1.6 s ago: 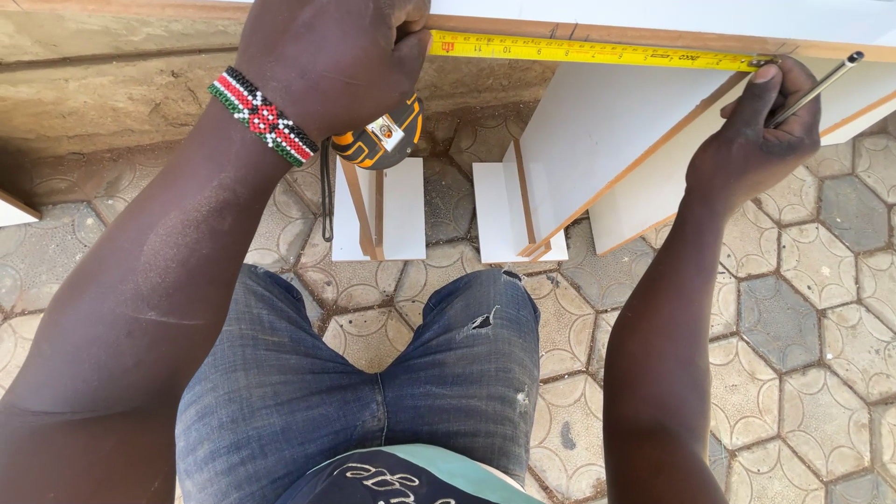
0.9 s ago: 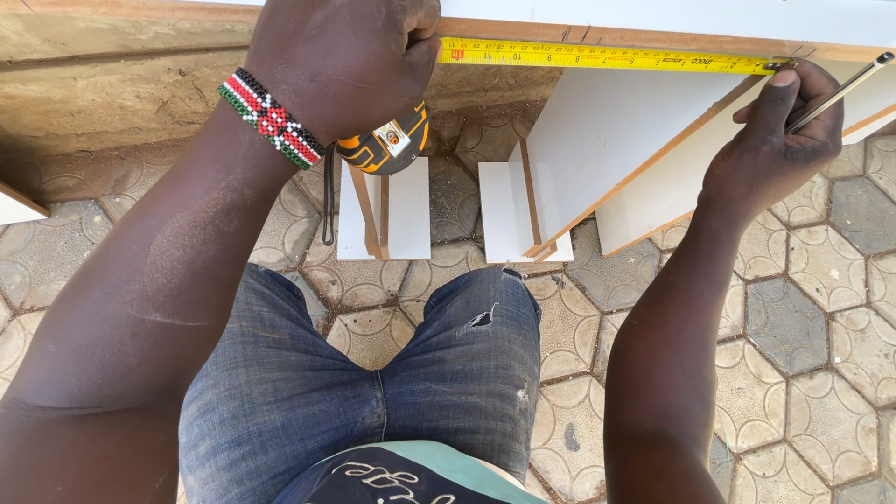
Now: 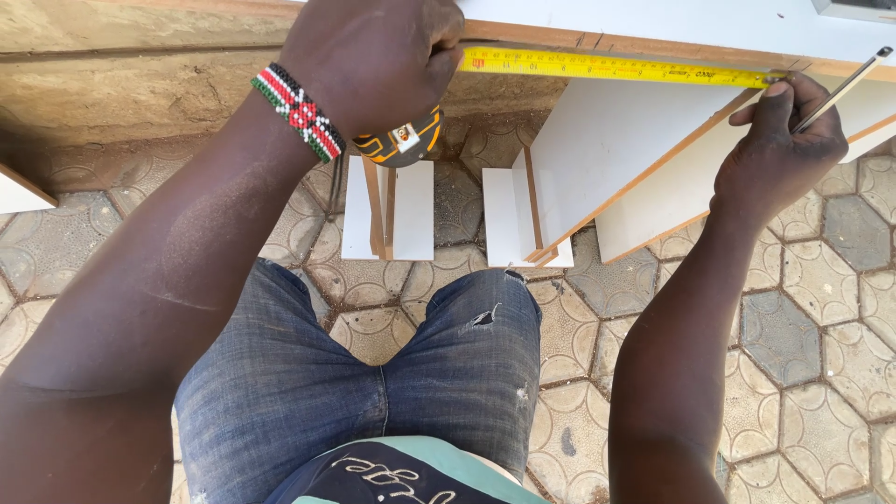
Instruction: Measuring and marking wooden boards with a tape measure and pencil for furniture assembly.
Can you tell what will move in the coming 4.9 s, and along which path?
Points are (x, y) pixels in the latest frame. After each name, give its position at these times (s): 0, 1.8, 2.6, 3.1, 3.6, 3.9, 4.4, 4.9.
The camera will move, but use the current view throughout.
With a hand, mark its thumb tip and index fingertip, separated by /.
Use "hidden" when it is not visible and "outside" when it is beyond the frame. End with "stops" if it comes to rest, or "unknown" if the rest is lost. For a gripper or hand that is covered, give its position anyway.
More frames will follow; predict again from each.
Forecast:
orange and black tape measure with yellow blade: (399, 136) (135, 123) (324, 155) (612, 120) (594, 137) (592, 139) (609, 142) (606, 142)
black and white striped pencil: (841, 91) (584, 106) (847, 155) outside outside outside outside (873, 142)
left hand: (442, 44)/(419, 66) (159, 9)/(99, 49) (392, 59)/(352, 73) (664, 50)/(672, 57) (645, 65)/(654, 71) (641, 76)/(657, 70) stops
right hand: (781, 89)/(772, 79) (547, 64)/(542, 61) (767, 123)/(769, 113) outside outside outside outside/(869, 100) (800, 88)/(825, 89)

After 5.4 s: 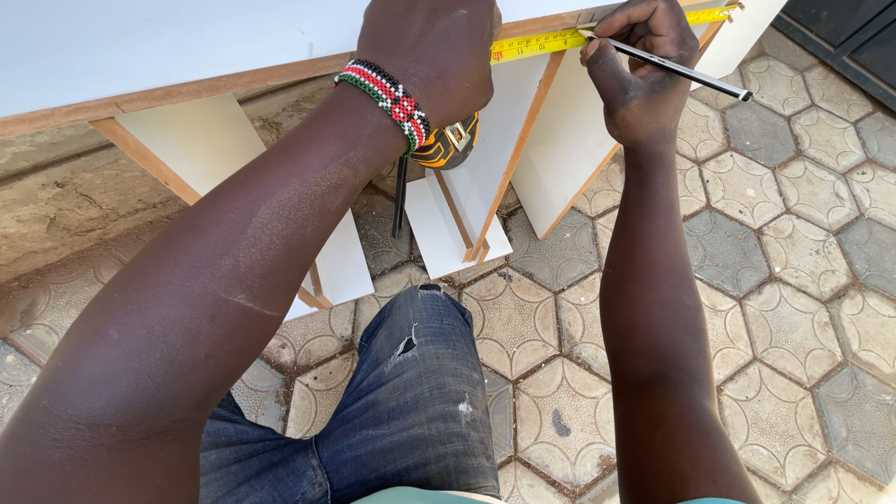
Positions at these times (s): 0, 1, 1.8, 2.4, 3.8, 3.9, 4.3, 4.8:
orange and black tape measure with yellow blade: (447, 140) (446, 142) (450, 143) (450, 142) (320, 173) (252, 197) (211, 205) (219, 197)
black and white striped pencil: (668, 66) (671, 64) (665, 68) (763, 99) (713, 101) (664, 109) (607, 102) (611, 98)
left hand: (458, 63)/(464, 57) (457, 64)/(464, 60) (458, 70)/(462, 63) (455, 70)/(462, 64) (346, 78)/(332, 112) (283, 96)/(268, 116) (221, 109)/(209, 112) (229, 99)/(193, 116)
right hand: (593, 40)/(606, 33) (594, 45)/(605, 36) (594, 47)/(597, 42) (747, 22)/(745, 17) (672, 54)/(679, 39) (622, 53)/(630, 38) (578, 43)/(585, 35) (581, 41)/(587, 38)

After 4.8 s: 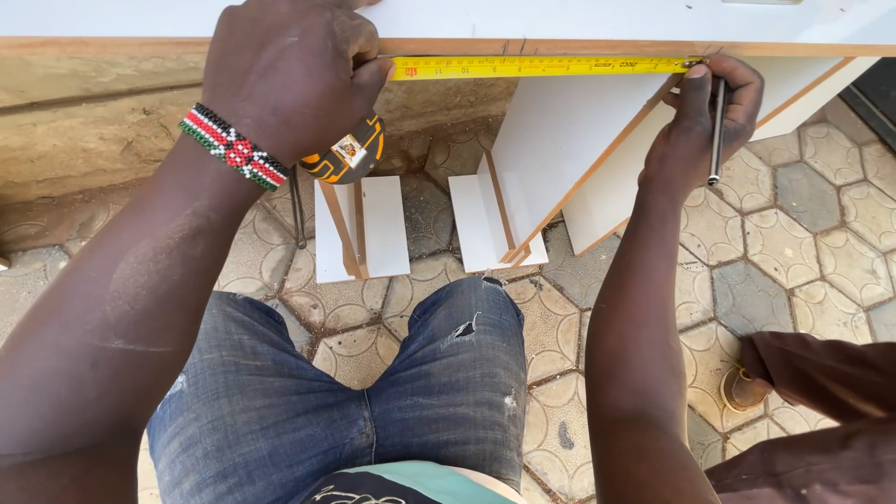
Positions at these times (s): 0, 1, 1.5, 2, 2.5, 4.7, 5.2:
orange and black tape measure with yellow blade: (343, 148) (340, 157) (57, 180) (54, 165) (56, 163) (52, 162) (43, 161)
black and white striped pencil: (718, 129) (707, 148) (528, 157) (513, 147) (509, 143) (558, 137) (552, 136)
left hand: (382, 62)/(347, 71) (375, 64)/(343, 81) (109, 78)/(73, 95) (103, 70)/(79, 82) (103, 66)/(81, 90) unknown
right hand: (703, 71)/(709, 70) (714, 79)/(714, 81) (507, 87)/(520, 79) (491, 74)/(507, 72) (485, 70)/(503, 70) (490, 68)/(491, 74) (488, 70)/(492, 80)

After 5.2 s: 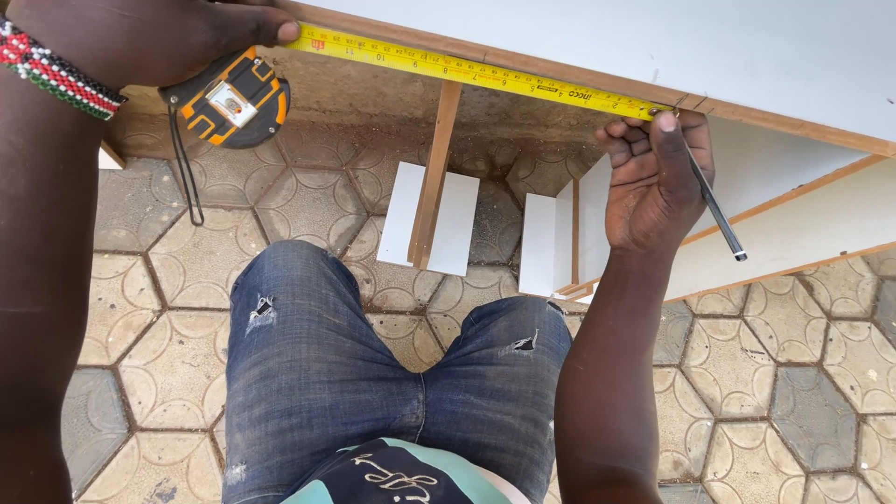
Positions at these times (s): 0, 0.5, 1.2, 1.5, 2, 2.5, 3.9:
orange and black tape measure with yellow blade: (231, 101) (242, 119) (188, 113) (192, 99) (194, 93) (201, 107) (194, 113)
black and white striped pencil: (711, 202) (712, 209) (731, 202) (738, 203) (751, 204) (748, 202) (742, 209)

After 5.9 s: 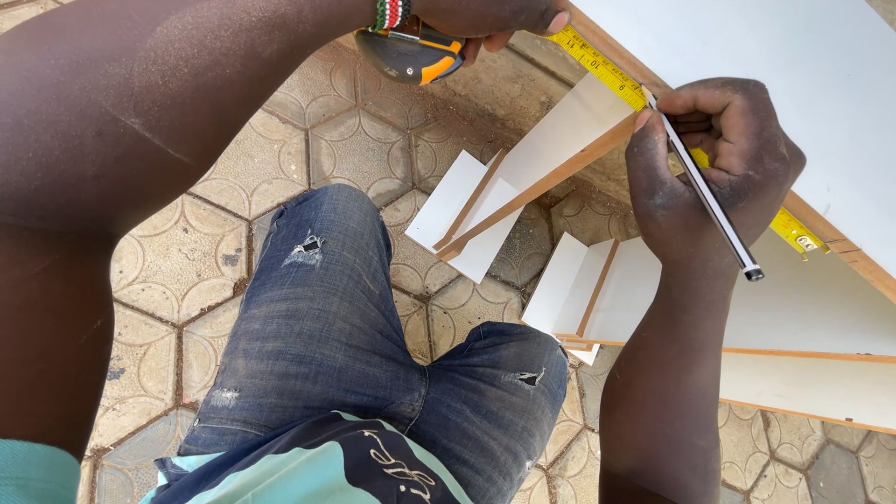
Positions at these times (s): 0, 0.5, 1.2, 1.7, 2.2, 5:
orange and black tape measure with yellow blade: hidden hidden (361, 114) (349, 283) (358, 299) (732, 136)
right hand: (655, 110)/(664, 113) (658, 112)/(665, 116) (664, 104)/(676, 114) (661, 112)/(671, 116) (657, 121)/(667, 129) outside

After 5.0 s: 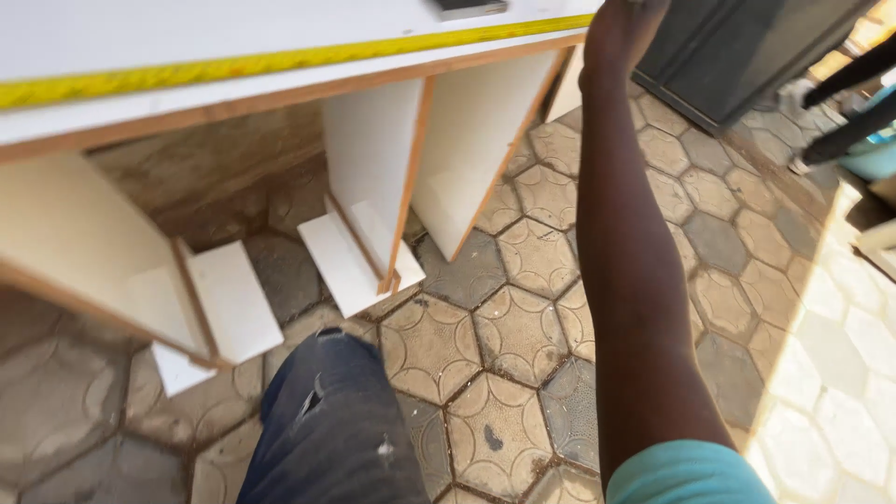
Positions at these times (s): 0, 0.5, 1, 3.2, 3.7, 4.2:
orange and black tape measure with yellow blade: (210, 73) (42, 118) outside hidden hidden outside
black and white striped pencil: hidden (51, 55) outside outside outside outside
right hand: outside/(609, 7) outside outside outside outside outside

